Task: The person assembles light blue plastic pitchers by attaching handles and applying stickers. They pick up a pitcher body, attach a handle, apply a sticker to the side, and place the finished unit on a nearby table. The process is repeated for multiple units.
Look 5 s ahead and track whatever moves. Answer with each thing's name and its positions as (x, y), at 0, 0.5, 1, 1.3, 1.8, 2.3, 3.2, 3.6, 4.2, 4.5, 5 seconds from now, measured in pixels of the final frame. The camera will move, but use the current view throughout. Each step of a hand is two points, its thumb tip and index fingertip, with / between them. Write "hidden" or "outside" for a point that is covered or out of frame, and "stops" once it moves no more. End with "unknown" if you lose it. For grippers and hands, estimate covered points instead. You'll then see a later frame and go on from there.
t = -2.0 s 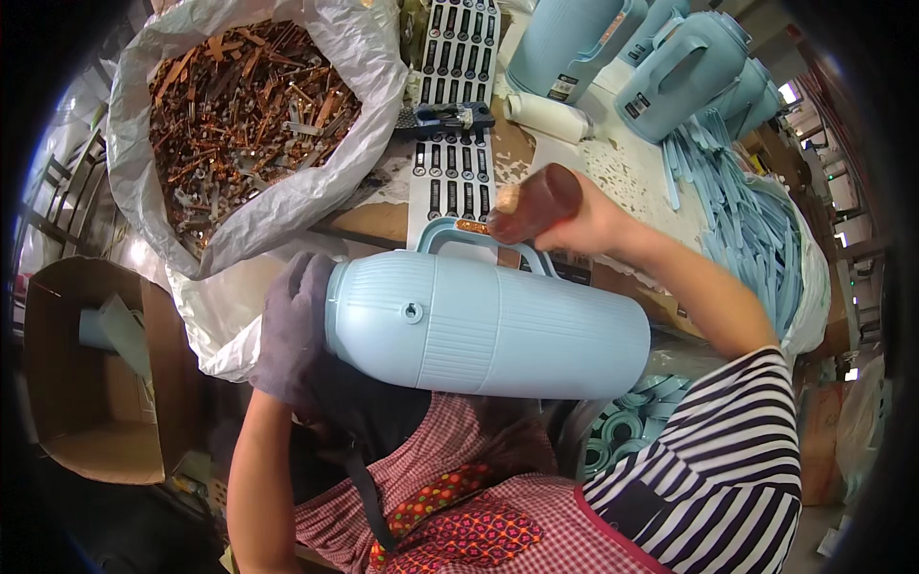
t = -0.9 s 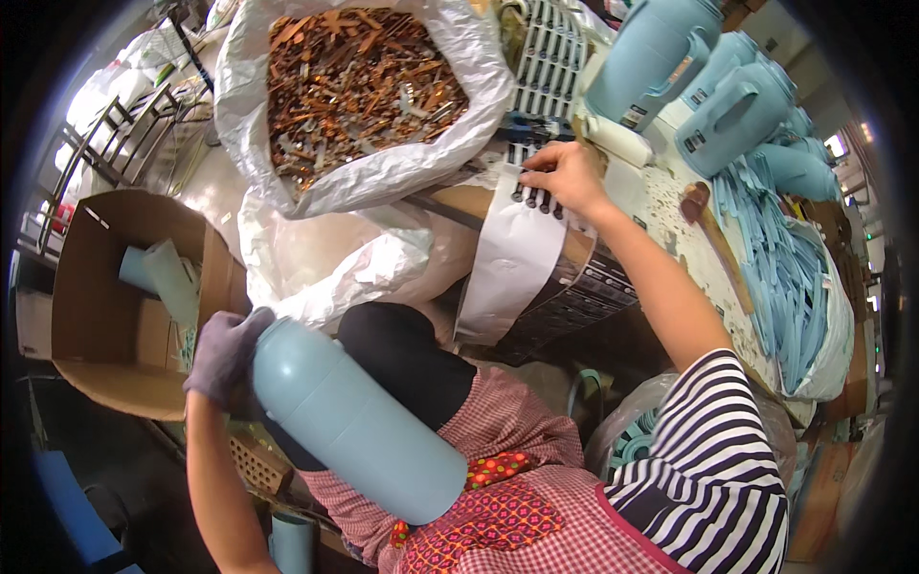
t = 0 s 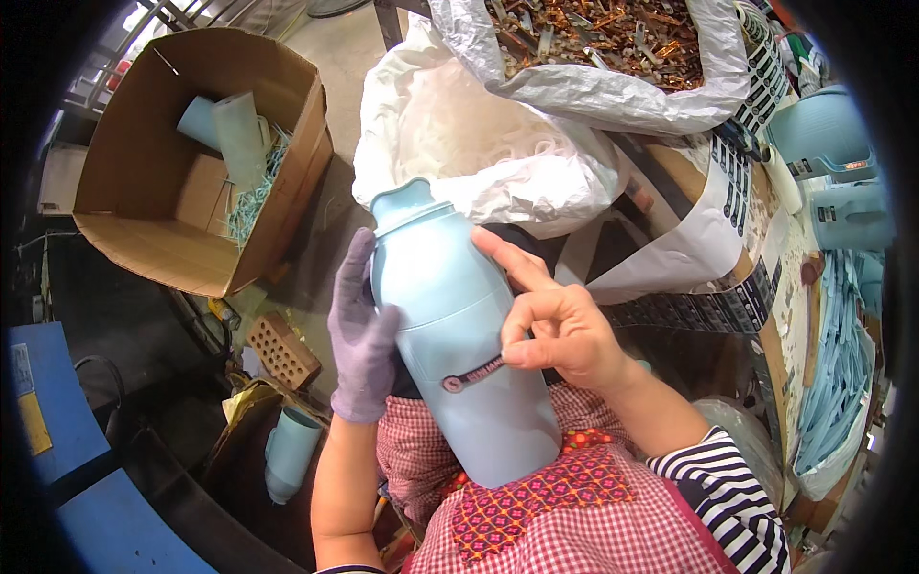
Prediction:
light blue plastic pitcher: (462, 342) (462, 339) (468, 336) (467, 337) (467, 336) (487, 381) (463, 343) (465, 339) (458, 334) (391, 334) (378, 294)
narrow black logo sticker: (472, 375) (464, 366) (466, 357) (455, 347) (462, 336) hidden hidden hidden hidden hidden hidden
black barcode sticker: hidden hidden hidden hidden hidden hidden (763, 251) (582, 431) (526, 446) (415, 429) (409, 354)
left hand: (400, 294)/(378, 241) (358, 274)/(345, 234) (386, 193)/(399, 180) (372, 240)/(383, 206) (456, 354)/(394, 231) (473, 276)/(467, 181) (404, 177)/(411, 188) (410, 176)/(410, 191) (417, 175)/(416, 192) (341, 188)/(371, 196) (238, 263)/(247, 221)
right hand: (505, 364)/(507, 355) (495, 365)/(497, 355) (495, 364)/(500, 356) (479, 352)/(484, 342) (487, 334)/(490, 331) (640, 309)/(649, 289) (764, 253)/(770, 245) (591, 431)/(593, 426) (520, 443)/(537, 428) (553, 390)/(591, 363) (659, 481)/(669, 474)

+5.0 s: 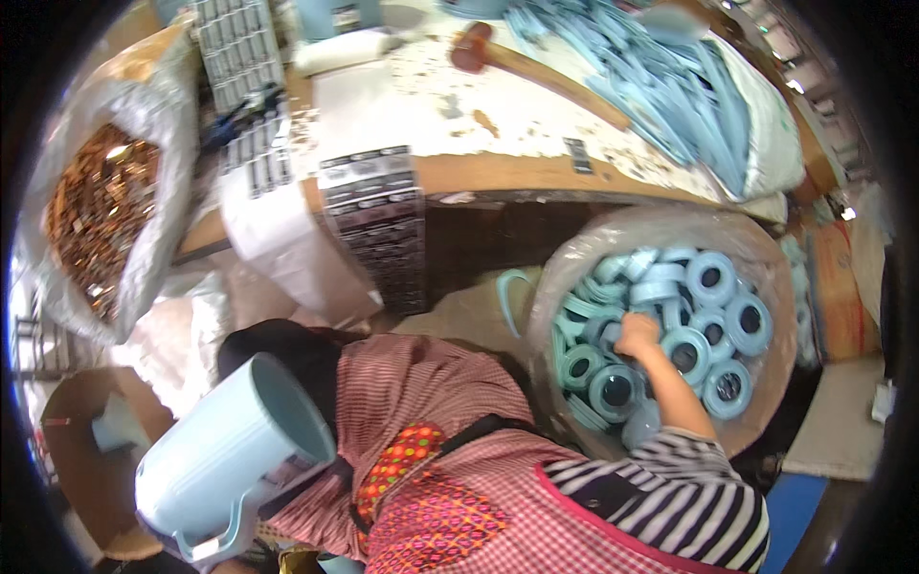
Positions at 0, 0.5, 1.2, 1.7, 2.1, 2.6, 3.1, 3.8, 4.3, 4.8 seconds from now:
light blue plastic pitcher: (233, 456) (274, 440) (274, 450) (243, 487) (234, 520) (281, 492) (291, 488) outside hidden hidden
black barcode sticker: (287, 471) (311, 452) hidden hidden hidden hidden hidden hidden hidden hidden
round blue base cap: (617, 337) (277, 386) (361, 373) hidden hidden hidden hidden hidden hidden hidden
curved blue carry handle: hidden hidden hidden (552, 32) hidden (119, 465) (142, 423) hidden hidden hidden
left hand: (156, 505)/(145, 482) (207, 533)/(203, 495) outside/(140, 537) outside (96, 449)/(82, 402) (190, 520)/(201, 511) (212, 510)/(222, 501) (216, 535)/(213, 528) outside/(354, 572) outside
right hand: (623, 346)/(628, 329) (330, 476)/(290, 401) (310, 348)/(319, 364) (552, 44)/(558, 48) (158, 474)/(146, 455) (180, 471)/(198, 471) (190, 394)/(238, 447) outside unknown

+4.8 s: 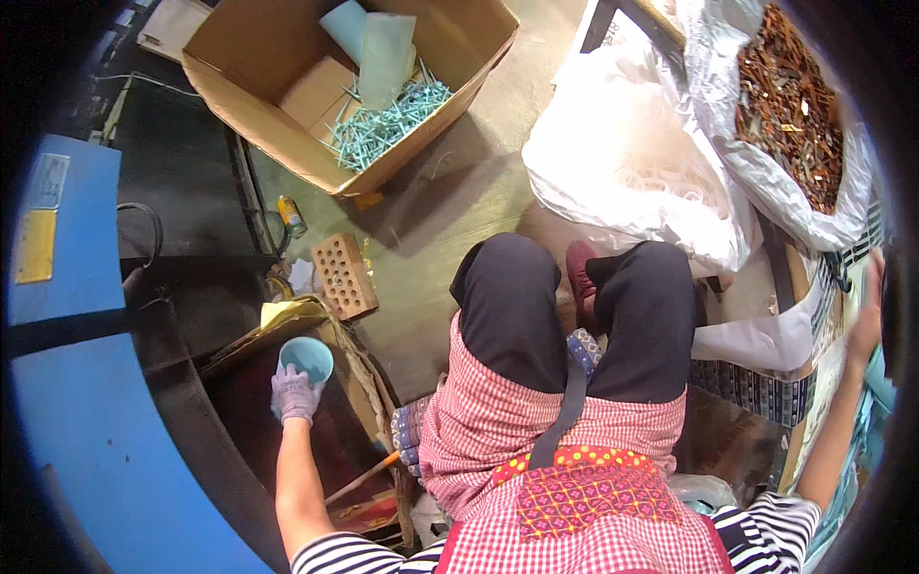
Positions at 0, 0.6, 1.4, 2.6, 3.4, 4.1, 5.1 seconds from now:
light blue plastic pitcher: (303, 370) (477, 321) (196, 5) (646, 460) (599, 387) (597, 365) (623, 423)
small copper strip: hidden hidden hidden hidden (768, 228) (575, 462) hidden
left hand: (319, 386)/(306, 380) (276, 383)/(245, 354) (77, 114)/(86, 111) outside/(722, 555) (537, 453)/(550, 427) (576, 473)/(576, 444) (602, 371)/(603, 342)
right hand: (871, 270)/(876, 252) (619, 297)/(586, 282) (601, 165)/(619, 172) unknown

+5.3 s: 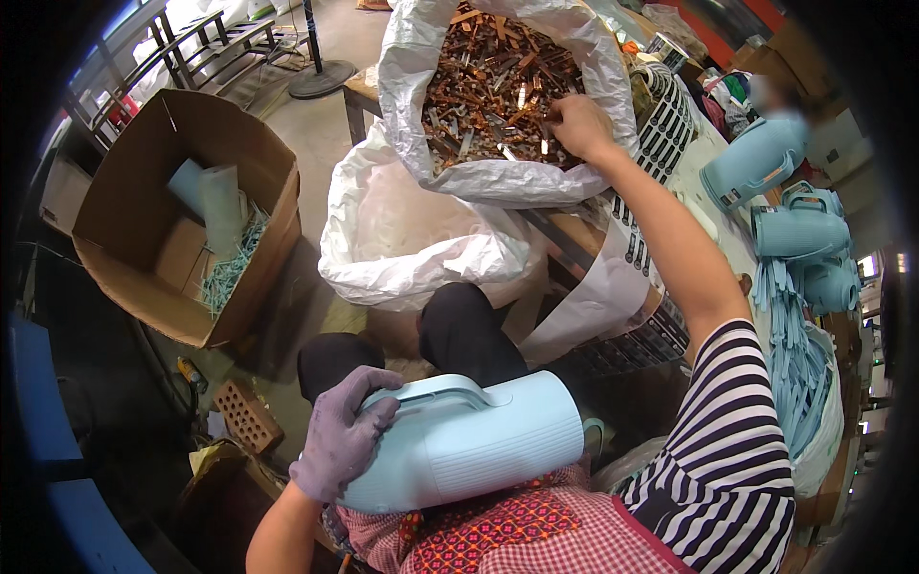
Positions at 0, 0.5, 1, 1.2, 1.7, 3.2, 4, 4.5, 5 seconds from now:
wooden-handled mallet: (745, 284) (745, 284) (745, 284) (745, 284) (745, 284) (653, 265) (736, 289) stops
light blue plastic pitcher: (462, 442) (446, 447) (435, 449) (443, 448) (622, 367) (619, 359) (411, 392) (404, 388) (405, 378)
small copper strip: (550, 115) (415, 377) (398, 390) (413, 388) (647, 294) hidden hidden hidden hidden
narrow black logo sticker: hidden hidden hidden hidden hidden hidden (615, 246) (533, 295) (397, 372)
left hand: (390, 408)/(394, 388) (389, 381)/(400, 368) (384, 385)/(389, 369) (397, 390)/(391, 366) (527, 283)/(527, 277) (534, 257)/(529, 265) (342, 268)/(315, 296) (328, 282)/(318, 276) (349, 333)/(340, 303)
right hand: (550, 120)/(551, 115) (424, 385)/(421, 373) (423, 392)/(422, 382) (422, 395)/(426, 382) (696, 293)/(694, 283) (648, 294)/(641, 265) (618, 239)/(623, 225) (576, 294)/(581, 296) (417, 366)/(417, 367)

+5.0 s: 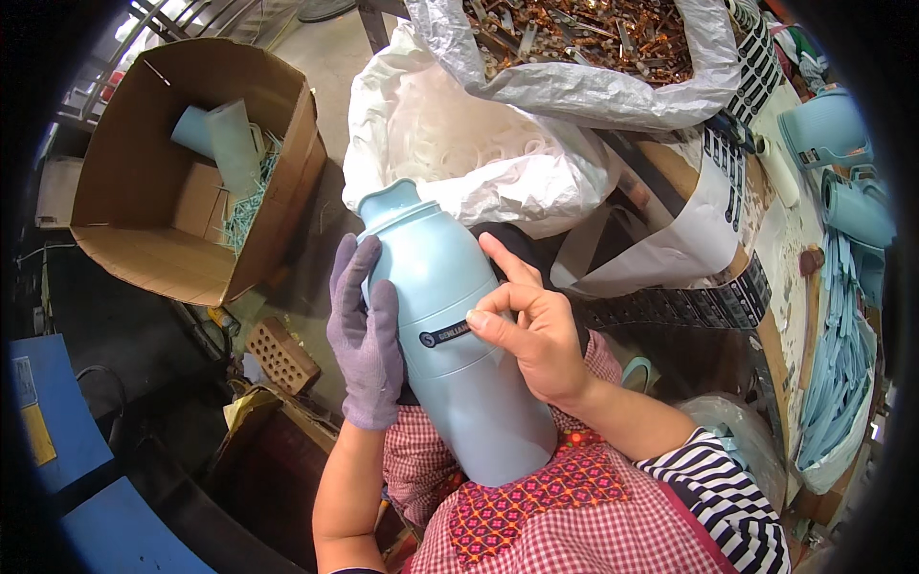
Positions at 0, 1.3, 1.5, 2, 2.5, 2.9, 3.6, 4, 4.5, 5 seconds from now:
light blue plastic pitcher: (457, 339) (462, 348) (473, 349) (468, 346) (467, 347) (465, 346) (459, 344) stops
narrow black logo sticker: (447, 333) (430, 322) (453, 340) (456, 344) stops
left hand: (384, 283)/(372, 243) (390, 191)/(386, 178) (411, 204)/(400, 208) (419, 207)/(401, 210) stops
right hand: (472, 327)/(471, 325) (574, 323)/(572, 318) (495, 319)/(498, 313) (493, 330)/(497, 323) (493, 331)/(498, 326) (503, 336)/(502, 327) (494, 337)/(509, 331) (511, 321)/(516, 321) (498, 335)/(504, 332) (496, 320)/(515, 274)

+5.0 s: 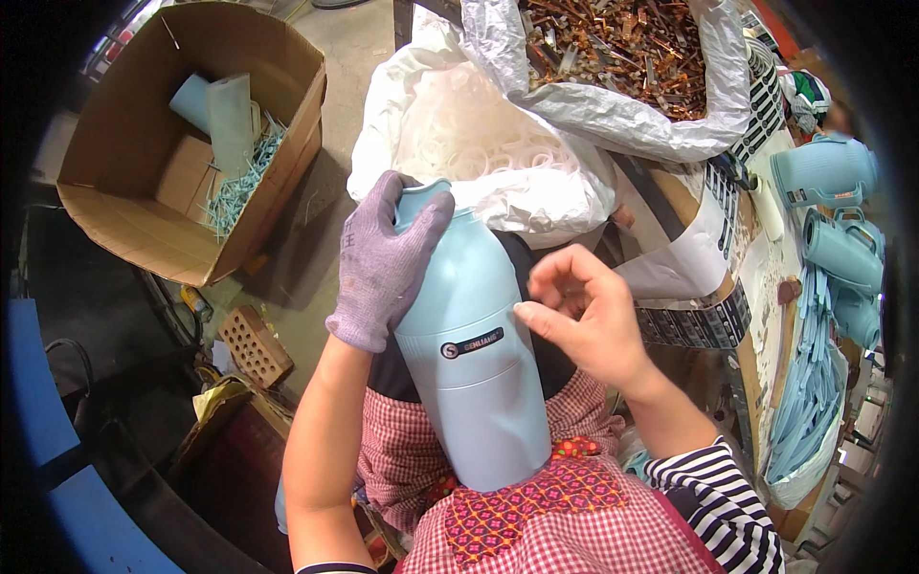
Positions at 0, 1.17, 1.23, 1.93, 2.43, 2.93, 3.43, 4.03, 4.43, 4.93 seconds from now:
light blue plastic pitcher: (468, 340) (468, 349) (465, 349) (453, 336) (380, 353) (389, 295) (400, 304) (497, 379) (488, 354) (556, 361)
small copper strip: hidden hidden hidden hidden hidden hidden (251, 364) (347, 461) hidden hidden
narrow black logo sticker: (472, 343) hidden hidden hidden hidden hidden hidden hidden hidden (410, 338)
black barcode sticker: hidden (725, 298) (724, 305) (515, 452) (406, 459) (386, 352) (438, 337) (544, 410) hidden hidden
round blue base cap: hidden hidden hidden hidden hidden (594, 472) (589, 415) (666, 395) (676, 335) (727, 393)
left hand: (450, 201)/(417, 203) (415, 178)/(425, 189) (419, 178)/(430, 189) (415, 178)/(424, 190) (327, 183)/(356, 186) (260, 228)/(279, 201) (236, 314)/(246, 275) (265, 377)/(280, 336) (232, 348)/(229, 302) (257, 332)/(282, 294)
right hand: (511, 321)/(529, 279) (717, 293)/(726, 284) (715, 304)/(726, 295) (514, 440)/(515, 436) (599, 384)/(621, 368) (603, 459)/(618, 459) (597, 422)/(619, 405) (627, 465)/(662, 426) (679, 356)/(668, 323) (692, 458)/(728, 396)

